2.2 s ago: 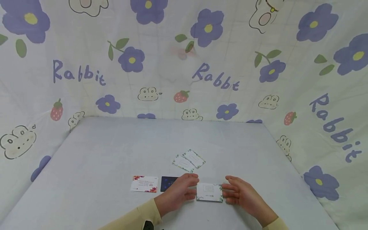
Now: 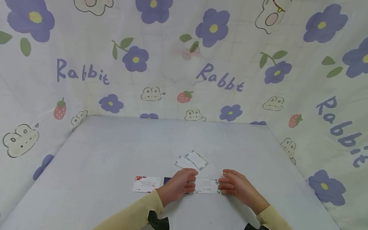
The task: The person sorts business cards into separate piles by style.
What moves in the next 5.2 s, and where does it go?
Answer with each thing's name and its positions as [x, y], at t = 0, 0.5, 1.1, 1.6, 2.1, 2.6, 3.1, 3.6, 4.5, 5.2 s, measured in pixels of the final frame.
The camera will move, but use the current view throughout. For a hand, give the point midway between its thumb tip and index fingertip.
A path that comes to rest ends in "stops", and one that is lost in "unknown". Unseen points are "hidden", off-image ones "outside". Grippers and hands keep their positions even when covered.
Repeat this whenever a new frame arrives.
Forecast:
white business card with green leafy border: [196, 160] [196, 160] [196, 160] [196, 160] [196, 160] [196, 160] [196, 160] [198, 160] [198, 161] [200, 166]
left hand: [197, 167] [186, 158] [172, 150] [170, 148] [173, 145] [175, 144] [188, 139] [195, 140] [192, 139] [190, 145]
right hand: [222, 167] [228, 165] [230, 164] [229, 163] [229, 163] [225, 158] [217, 155] [216, 154] [215, 154] [220, 157]

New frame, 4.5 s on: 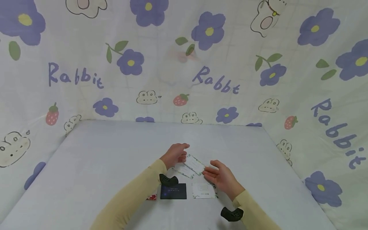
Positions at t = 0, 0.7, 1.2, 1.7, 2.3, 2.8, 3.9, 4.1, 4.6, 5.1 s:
white business card with green leafy border: [195, 165] [197, 170] [201, 178] [202, 182] [205, 187] [205, 190] stops
left hand: [189, 143] [187, 148] [188, 158] [189, 164] [193, 170] [193, 171] [192, 170] [186, 163] [165, 153] [150, 152]
right hand: [212, 157] [217, 160] [220, 164] [221, 164] [222, 168] [221, 170] [221, 170] [224, 168] [226, 164] [226, 162]

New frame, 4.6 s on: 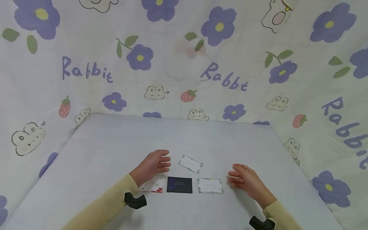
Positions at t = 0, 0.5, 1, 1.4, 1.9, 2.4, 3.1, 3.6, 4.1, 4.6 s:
white business card with green leafy border: [190, 164] [190, 164] [190, 164] [190, 164] [190, 164] [190, 164] [190, 163] [193, 165] [208, 178] [216, 184]
left hand: [172, 148] [157, 147] [155, 147] [156, 146] [172, 146] [182, 147] [187, 149] [187, 151] [197, 164] [202, 167]
right hand: [232, 161] [233, 159] [233, 158] [232, 158] [217, 154] [206, 155] [206, 154] [213, 154] [222, 162] [226, 166]

